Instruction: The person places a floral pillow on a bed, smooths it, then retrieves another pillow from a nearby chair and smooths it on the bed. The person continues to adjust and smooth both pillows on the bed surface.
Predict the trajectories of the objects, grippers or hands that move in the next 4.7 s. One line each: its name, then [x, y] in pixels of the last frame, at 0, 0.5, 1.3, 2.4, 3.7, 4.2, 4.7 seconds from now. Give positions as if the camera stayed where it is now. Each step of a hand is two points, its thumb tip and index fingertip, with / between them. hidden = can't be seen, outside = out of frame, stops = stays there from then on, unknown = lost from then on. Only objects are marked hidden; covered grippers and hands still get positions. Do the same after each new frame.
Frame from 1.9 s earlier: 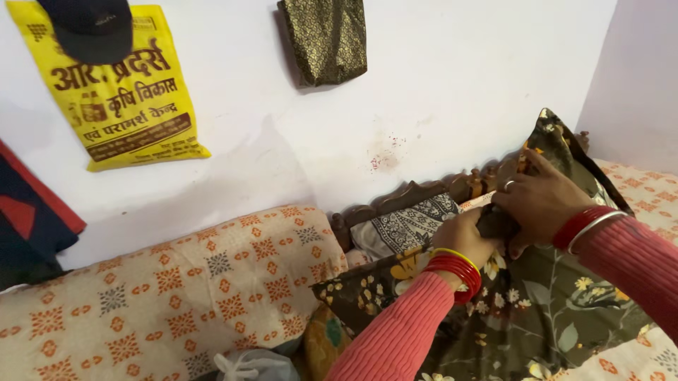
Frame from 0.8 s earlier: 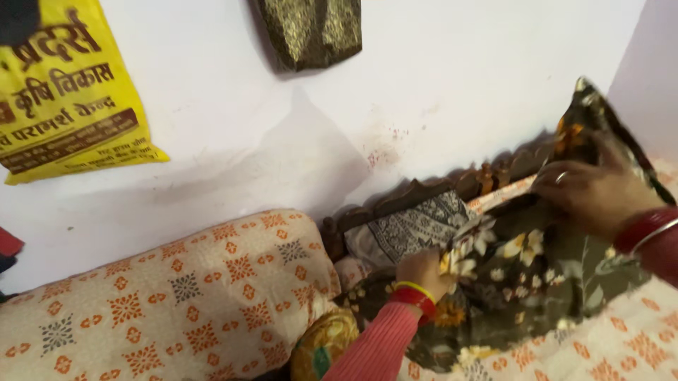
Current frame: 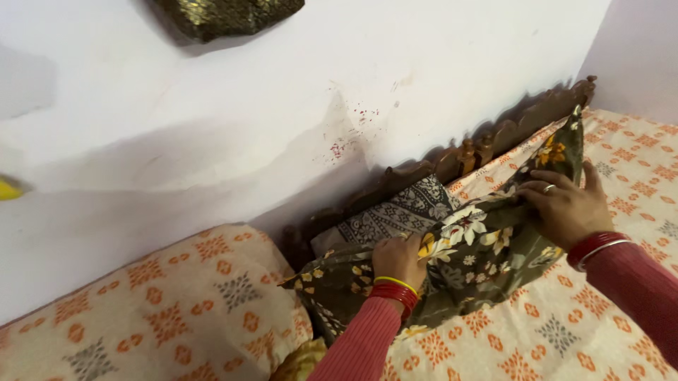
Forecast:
olive green floral pillow: [466, 254] [416, 219] [385, 227] [387, 237] [413, 242] [414, 253] [418, 249]
left hand: [426, 255]/[418, 245] [398, 214]/[394, 206] [386, 269]/[379, 249] [380, 271]/[361, 250] [368, 257]/[345, 266] [358, 284]/[339, 292] [424, 280]/[409, 257]
right hand: [529, 218]/[520, 191] [467, 187]/[458, 172] [394, 264]/[399, 243] [449, 236]/[454, 248] [445, 254]/[453, 240] [449, 271]/[456, 253] [449, 270]/[455, 253]

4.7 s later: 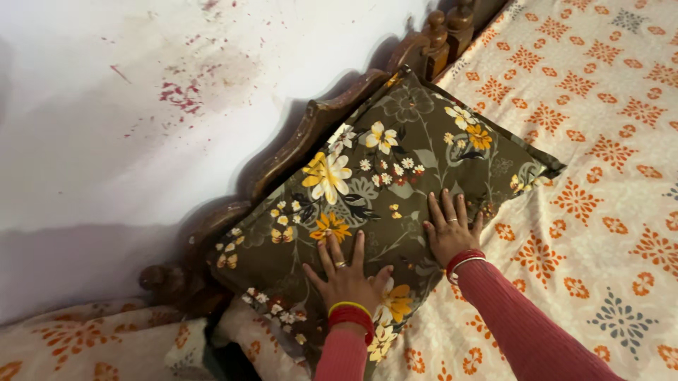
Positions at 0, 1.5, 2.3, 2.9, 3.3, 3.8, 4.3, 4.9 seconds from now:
olive green floral pillow: [371, 210] [383, 251] stops
left hand: [390, 267]/[358, 231] outside unknown
right hand: [426, 223]/[432, 194] outside unknown

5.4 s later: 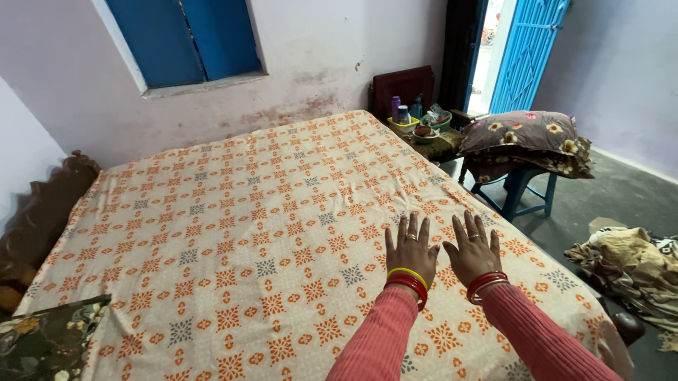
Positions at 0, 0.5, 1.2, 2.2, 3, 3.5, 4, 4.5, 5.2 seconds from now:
left hand: [446, 236]/[430, 200] [534, 218]/[511, 184] [611, 215]/[586, 180] [606, 159]/[586, 139] [672, 146]/[642, 128] outside outside outside outside/[656, 101]
right hand: [443, 241]/[454, 214] [507, 227]/[515, 200] [571, 228]/[575, 202] [578, 189]/[583, 168] [630, 171]/[629, 151] outside outside outside [662, 136]/[660, 119]

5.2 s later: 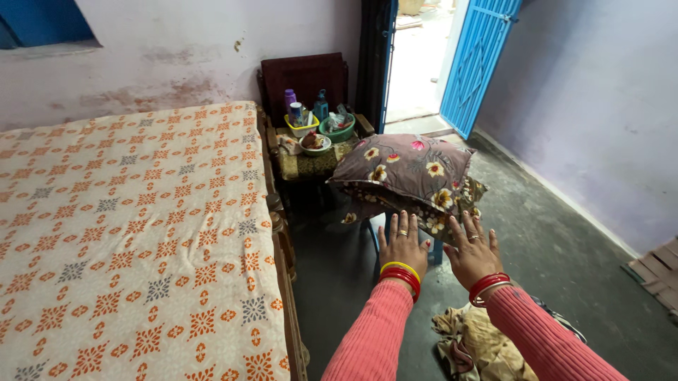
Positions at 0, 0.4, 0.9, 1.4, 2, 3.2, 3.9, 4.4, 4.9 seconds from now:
mauve floral pillow: [405, 170] [405, 170] [405, 170] [405, 170] [405, 170] [405, 170] [416, 179] [412, 184] [413, 178]
left hand: [434, 233]/[413, 202] [438, 200]/[417, 173] [452, 175]/[432, 153] [444, 163]/[426, 146] [415, 132]/[403, 118] [409, 139]/[400, 132] [408, 140]/[400, 136] [404, 145]/[396, 141] [401, 142]/[393, 138]
right hand: [444, 245]/[452, 216] [443, 216]/[448, 188] [453, 185]/[457, 161] [444, 172]/[446, 151] [419, 148]/[421, 130] [413, 155]/[414, 145] [419, 144]/[417, 142] [412, 149]/[415, 155] [415, 147]/[416, 149]

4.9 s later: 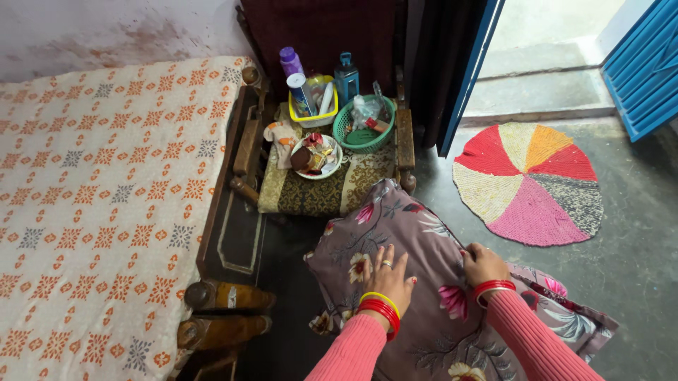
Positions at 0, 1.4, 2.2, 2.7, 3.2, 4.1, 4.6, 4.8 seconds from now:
mauve floral pillow: [440, 302] [70, 359] [119, 271] [132, 267] [133, 271] [33, 259] [63, 268] [66, 269]
left hand: [413, 279]/[403, 253] [23, 292]/[34, 288] [85, 247]/[91, 247] [91, 245]/[93, 246] [69, 251]/[85, 241] outside [24, 292]/[11, 253] [41, 279]/[32, 255]
right hand: [463, 251]/[468, 250] [128, 264]/[146, 248] [145, 228]/[157, 219] [183, 219]/[193, 214] [189, 226]/[200, 222] [91, 214]/[104, 207] [104, 235]/[114, 230] [101, 240]/[109, 232]

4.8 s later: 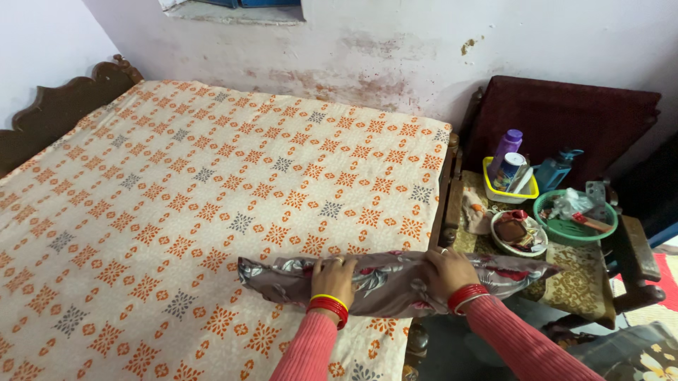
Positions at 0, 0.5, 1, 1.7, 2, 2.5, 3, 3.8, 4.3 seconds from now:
mauve floral pillow: [390, 284] [393, 288] [399, 269] [391, 222] [390, 226] [387, 228] [388, 232] stops
left hand: [355, 284]/[355, 259] [353, 282]/[355, 273] [359, 245]/[363, 239] [381, 242]/[377, 227] [391, 247]/[388, 229] [389, 244]/[387, 226] [388, 242]/[386, 226] [388, 245]/[386, 227] [388, 251]/[385, 232]
right hand: [425, 266]/[427, 260] [435, 301]/[436, 276] [442, 254]/[438, 247] [417, 244]/[415, 228] [402, 250]/[403, 226] [392, 237]/[395, 216] [391, 239]/[394, 216] [390, 239]/[394, 217] [395, 247]/[397, 226]

